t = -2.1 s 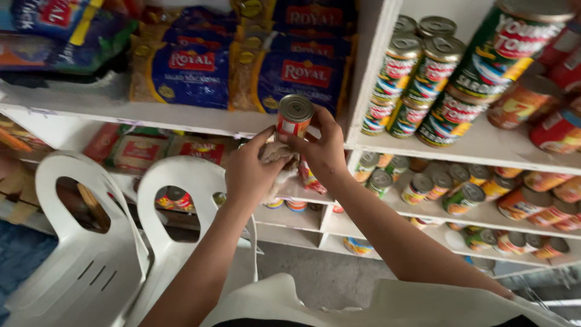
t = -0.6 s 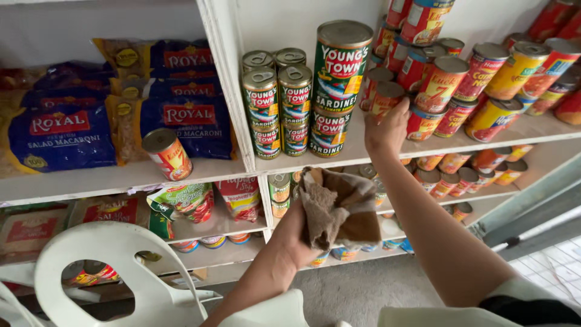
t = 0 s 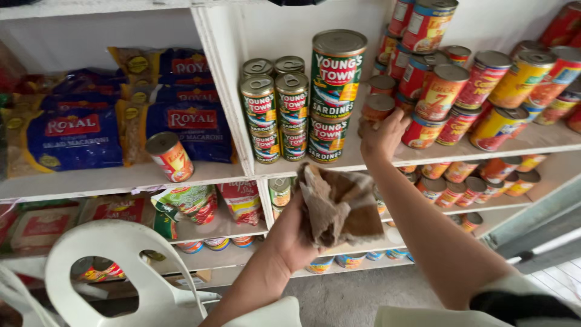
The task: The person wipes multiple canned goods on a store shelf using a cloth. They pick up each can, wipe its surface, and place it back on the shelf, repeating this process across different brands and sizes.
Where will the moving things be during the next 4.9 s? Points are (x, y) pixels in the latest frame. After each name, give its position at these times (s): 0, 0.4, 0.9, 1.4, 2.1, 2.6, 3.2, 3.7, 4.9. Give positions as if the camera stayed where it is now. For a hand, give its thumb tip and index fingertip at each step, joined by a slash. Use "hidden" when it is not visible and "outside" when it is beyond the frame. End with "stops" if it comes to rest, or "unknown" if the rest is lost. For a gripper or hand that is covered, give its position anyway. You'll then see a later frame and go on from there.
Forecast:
brownish-gray wiping cloth: (338, 207) (355, 193) (456, 224) (453, 239) (413, 215) (383, 206) (269, 218) (118, 244) (105, 195)
small orange Lucky 7 can: (170, 157) (170, 157) (170, 157) (170, 157) (170, 157) (170, 157) (170, 157) (170, 157) (137, 156)
small orange Lucky 7 can: (376, 113) (411, 172) (481, 239) (482, 256) (450, 236) (423, 224) (288, 207) (134, 186) (107, 156)
left hand: (307, 185)/(331, 186) (332, 165)/(347, 162) (457, 226)/(476, 193) (449, 242)/(472, 205) (429, 210)/(433, 190) (390, 196)/(393, 205) (267, 208)/(271, 203) (131, 244)/(122, 201) (121, 175)/(86, 162)
right hand: (363, 121)/(392, 113) (397, 193)/(420, 165) (431, 251)/(473, 209) (441, 250)/(474, 221) (427, 253)/(450, 221) (401, 238)/(429, 207) (274, 233)/(298, 187) (121, 206)/(143, 173) (137, 176)/(150, 143)

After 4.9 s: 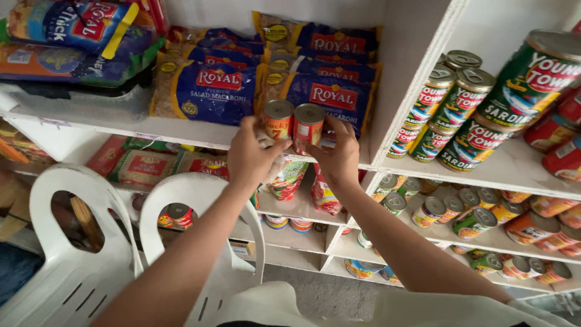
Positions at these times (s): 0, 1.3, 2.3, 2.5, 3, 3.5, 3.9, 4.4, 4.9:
brownish-gray wiping cloth: (271, 156) (575, 173) outside outside outside outside outside outside outside
small orange Lucky 7 can: (308, 127) (320, 138) stops
small orange Lucky 7 can: (278, 121) (287, 129) stops
small red-orange Lucky 7 can: hidden (566, 121) outside outside outside outside outside outside outside
left hand: (290, 141)/(261, 123) outside/(579, 113) outside outside outside outside outside outside outside
right hand: (302, 146)/(322, 117) outside outside outside outside outside outside outside outside

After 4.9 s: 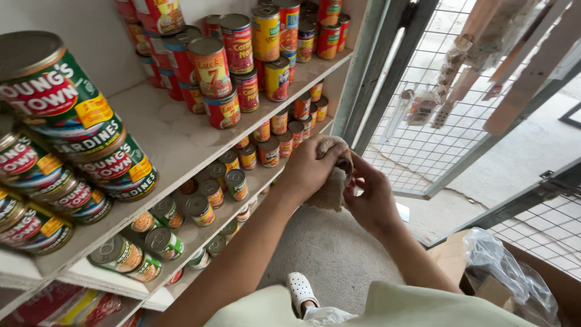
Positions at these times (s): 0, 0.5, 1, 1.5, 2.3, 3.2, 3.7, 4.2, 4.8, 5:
brownish-gray wiping cloth: (332, 174) (305, 201) (158, 292) outside outside outside outside (221, 183) (212, 132) (205, 121)
small red-orange Lucky 7 can: (346, 169) (317, 182) (178, 236) outside outside outside outside stops
small orange Lucky 7 can with marked lid: (210, 67) (210, 67) (210, 67) (210, 67) (210, 67) (210, 67) (210, 67) (210, 67) (216, 63) (259, 74)
left hand: (341, 145)/(330, 141) (304, 205)/(308, 185) (113, 266)/(132, 242) outside outside outside (30, 322)/(32, 312) (197, 150)/(195, 152) (169, 113)/(187, 120) (159, 111)/(181, 112)
right hand: (343, 187)/(339, 149) (308, 209)/(312, 176) (174, 274)/(164, 230) outside outside outside (94, 235)/(102, 210) (222, 108)/(235, 90) (205, 80)/(223, 48) (242, 90)/(257, 55)

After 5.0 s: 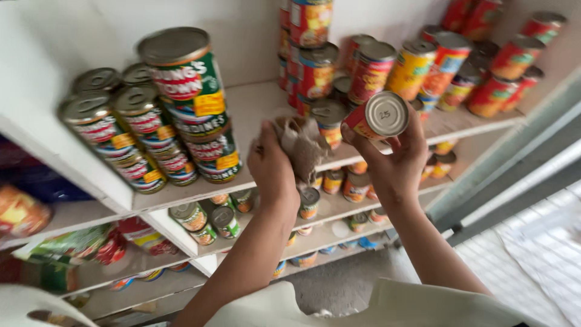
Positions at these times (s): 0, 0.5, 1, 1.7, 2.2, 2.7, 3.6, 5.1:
brownish-gray wiping cloth: (300, 147) (428, 217) (426, 250) (478, 259) (475, 254) (366, 234) (119, 309) outside
small orange Lucky 7 can with marked lid: (376, 117) (443, 216) (470, 233) (482, 244) (441, 236) (400, 228) (188, 253) outside
left hand: (264, 124)/(283, 130) (449, 213)/(443, 170) (429, 234)/(427, 212) (453, 267)/(481, 257) (494, 250)/(482, 221) (360, 200)/(372, 209) (126, 297)/(147, 267) outside
right hand: (348, 135)/(381, 105) (413, 222)/(425, 189) (447, 242)/(490, 219) (458, 261)/(497, 225) (443, 254)/(435, 235) (384, 255)/(407, 220) (154, 290)/(171, 243) outside

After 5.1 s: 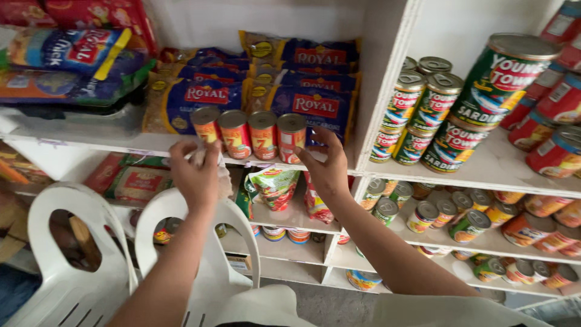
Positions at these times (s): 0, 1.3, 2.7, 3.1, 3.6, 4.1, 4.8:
brownish-gray wiping cloth: (211, 168) outside outside outside outside outside outside
wide red and blue pull-tab can: (565, 23) (565, 23) (575, 46) outside outside outside outside
left hand: (219, 144)/(195, 143) outside outside outside outside outside outside
right hand: (295, 150)/(315, 128) outside outside outside outside outside outside

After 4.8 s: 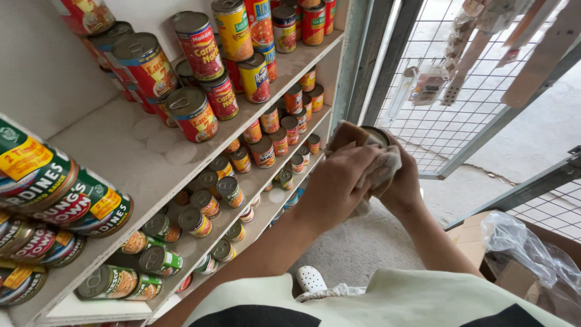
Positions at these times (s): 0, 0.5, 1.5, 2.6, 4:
brownish-gray wiping cloth: (368, 163) (379, 161) (434, 113) (430, 98) (468, 74)
wide red and blue pull-tab can: (376, 147) (385, 141) (538, 91) outside (552, 41)
gray wire mesh door: (449, 86) (449, 86) (449, 86) (494, 7) outside
left hand: (371, 176)/(379, 153) (389, 164)/(392, 146) (459, 83)/(446, 82) (434, 80)/(433, 84) (467, 49)/(475, 55)
right hand: (355, 170)/(367, 136) (363, 175)/(380, 137) (492, 118)/(522, 103) (497, 31)/(521, 20) (505, 77)/(533, 67)

